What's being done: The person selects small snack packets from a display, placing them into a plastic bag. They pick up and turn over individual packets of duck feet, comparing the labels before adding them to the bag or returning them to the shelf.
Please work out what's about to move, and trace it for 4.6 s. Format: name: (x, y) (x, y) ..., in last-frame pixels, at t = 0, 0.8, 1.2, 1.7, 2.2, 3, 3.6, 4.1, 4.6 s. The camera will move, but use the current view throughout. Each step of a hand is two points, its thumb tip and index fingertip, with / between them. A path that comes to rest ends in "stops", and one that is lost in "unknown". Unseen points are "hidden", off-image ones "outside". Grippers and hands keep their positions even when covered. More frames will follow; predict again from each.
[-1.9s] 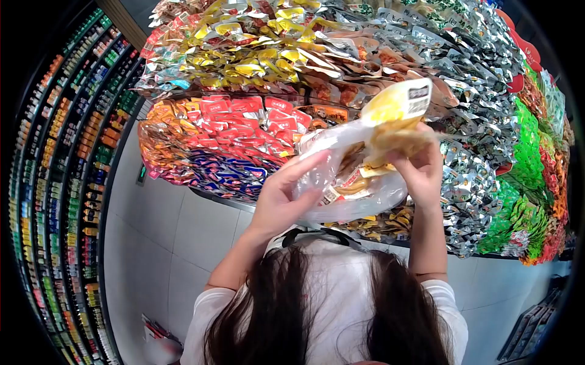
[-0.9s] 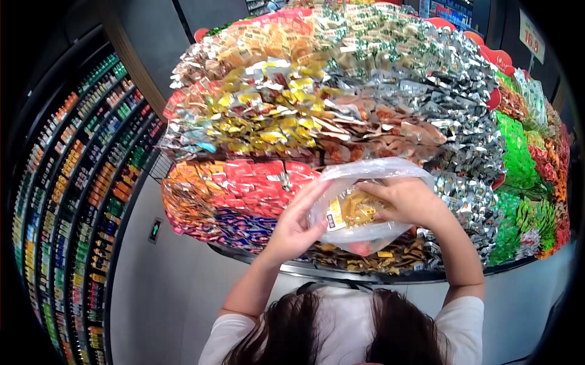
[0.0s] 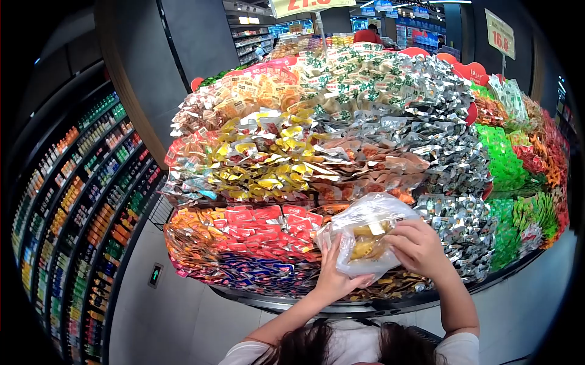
clear plastic bag: (367, 237) (368, 238) (364, 239) (371, 236) (363, 238) (365, 238) (355, 242) (366, 239) (365, 238)
yellow snack packets: (369, 240) (365, 245) (359, 246) (366, 244) (359, 247) (361, 247) (348, 250) (360, 247) (358, 248)
left hand: (369, 277)/(353, 238) (372, 256)/(348, 236) (370, 253)/(342, 236) (379, 249)/(352, 235) (365, 256)/(343, 240) (365, 255)/(347, 238) (357, 256)/(335, 242) (371, 252)/(346, 237) (368, 254)/(343, 238)
right hand: (394, 251)/(390, 240) (451, 228)/(455, 210) stops

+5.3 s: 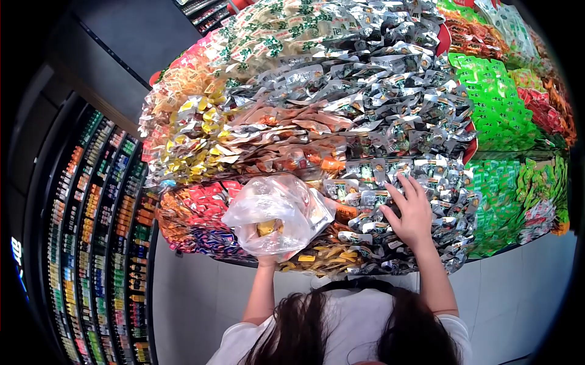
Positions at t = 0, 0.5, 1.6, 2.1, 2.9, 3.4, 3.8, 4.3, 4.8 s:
clear plastic bag: (276, 217) (276, 217) (272, 216) (284, 214) (369, 196) (367, 193) (358, 186) (369, 195) (365, 195)
yellow snack packets: (269, 227) (273, 225) (273, 223) (282, 227) (354, 211) (356, 211) (349, 199) (365, 200) (363, 201)
left hand: (277, 232)/(257, 217) (274, 237)/(254, 215) (257, 217)/(243, 201) (250, 212)/(248, 202) (323, 198)/(330, 184) (329, 215)/(341, 188) (314, 205)/(312, 176) (334, 212)/(323, 178) (329, 214)/(316, 181)
right hand: (386, 207)/(391, 186) (378, 208)/(386, 185) (287, 213)/(299, 186) (309, 213)/(310, 180) (379, 241)/(363, 228) (362, 204)/(366, 176) (361, 173)/(358, 159) (346, 40)/(340, 38) outside

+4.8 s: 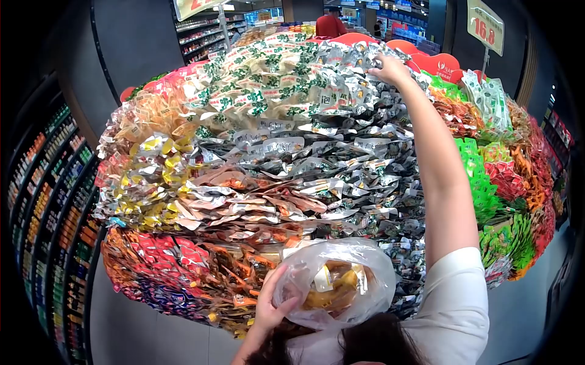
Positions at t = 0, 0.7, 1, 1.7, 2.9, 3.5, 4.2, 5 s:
clear plastic bag: (335, 283) (331, 281) (331, 281) (338, 288) (350, 293) (349, 293) (344, 299) (346, 297)
silver chicken feet packet with yellow label: (384, 62) (379, 54) (381, 47) (358, 137) (319, 241) (315, 241) (315, 246) (320, 244)
left hand: (297, 299)/(284, 266) (292, 300)/(280, 268) (290, 302)/(276, 270) (293, 293)/(305, 276) (315, 274)/(318, 271) stops
right hand: (369, 72)/(377, 59) (378, 54)/(384, 46) (386, 39)/(393, 31) (385, 93)/(375, 76) (318, 229)/(312, 225) (311, 218)/(307, 214) (326, 209)/(313, 210) (333, 208)/(318, 210)

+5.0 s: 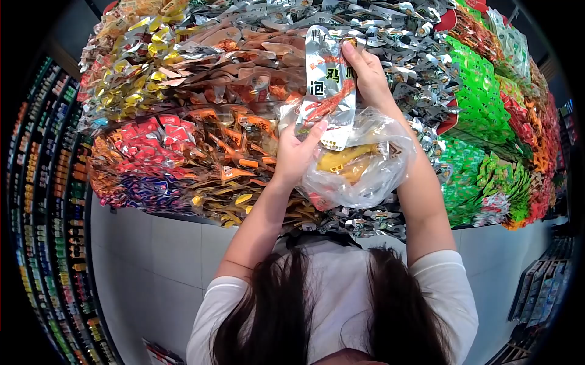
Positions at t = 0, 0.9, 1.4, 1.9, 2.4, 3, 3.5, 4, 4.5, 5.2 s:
clear plastic bag: (356, 162) (357, 162) (357, 162) (356, 162) (356, 162) (356, 163) (357, 162) (366, 162) (381, 165) (364, 159)
yellow snack packets: (347, 160) (346, 161) (346, 161) (346, 162) (346, 162) (347, 161) (345, 160) (357, 165) (366, 174) (351, 175)
silver chicken feet packet with yellow label: (329, 87) (329, 87) (329, 86) (331, 86) (333, 85) (334, 86) (332, 86) (343, 87) (359, 83) (361, 97)
left hand: (323, 123)/(325, 122) (324, 122)/(326, 121) (323, 122)/(325, 120) (324, 123)/(326, 120) (322, 124)/(328, 122) (323, 124)/(324, 122) (323, 126)/(323, 122) (323, 127)/(305, 107) (352, 125)/(333, 90) (359, 132)/(357, 115)
right hand: (347, 47)/(329, 52) (347, 46)/(329, 50) (348, 46)/(330, 50) (353, 42)/(335, 54) (356, 43)/(337, 49) (355, 43)/(338, 52) (341, 56)/(331, 56) (350, 55)/(338, 60) (372, 48)/(355, 49) (365, 57)/(357, 53)

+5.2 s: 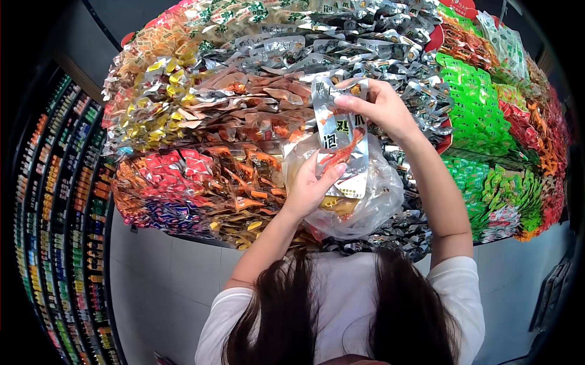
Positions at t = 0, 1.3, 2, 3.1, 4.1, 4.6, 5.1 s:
clear plastic bag: (349, 190) (354, 187) (353, 184) (347, 177) (348, 187) (351, 189) (352, 190)
silver chicken feet packet with yellow label: (342, 137) (338, 141) (337, 143) (334, 143) (333, 144) (335, 151) (333, 153)
silver chicken feet packet with green label: hidden hidden hidden outside (364, 47) (336, 122) (340, 126)
left hand: (343, 167)/(343, 152) (344, 171)/(338, 153) (343, 172)/(337, 154) (341, 174)/(336, 158) (338, 174)/(333, 155) (332, 164)/(332, 154) (341, 171)/(333, 155)
right hand: (339, 103)/(336, 97) outside outside (332, 3)/outside (370, 14)/(362, 17) (347, 100)/(339, 95) (347, 127)/(341, 124)

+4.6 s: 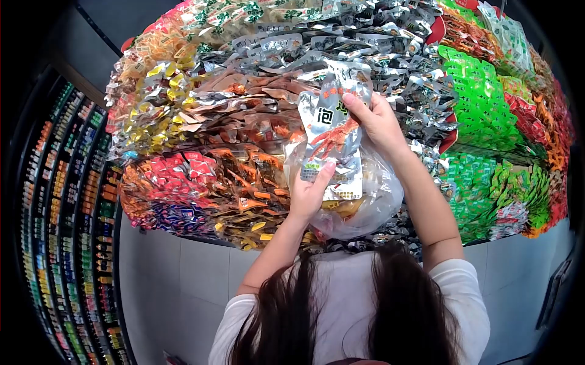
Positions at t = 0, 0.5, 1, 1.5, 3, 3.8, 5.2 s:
clear plastic bag: (352, 190) (353, 191) (351, 187) (354, 191) (355, 196) (331, 185) (314, 163)
silver chicken feet packet with yellow label: (335, 151) (333, 152) (330, 143) (328, 143) (333, 146) (438, 183) (312, 185)
silver chicken feet packet with green label: (335, 121) (339, 124) (385, 102) (379, 111) (319, 126) (412, 167) (305, 164)
left hand: (332, 164)/(332, 153) (341, 171)/(334, 155) (343, 177)/(331, 158) (340, 175)/(330, 155) (330, 166)/(327, 148) (303, 199)/(291, 179) (227, 188)/(218, 116)
right hand: (344, 98)/(337, 93) (345, 126)/(340, 122) (392, 87)/(376, 96) (388, 95)/(366, 94) (337, 147)/(344, 102) (409, 210)/(386, 129) (348, 189)/(353, 115)

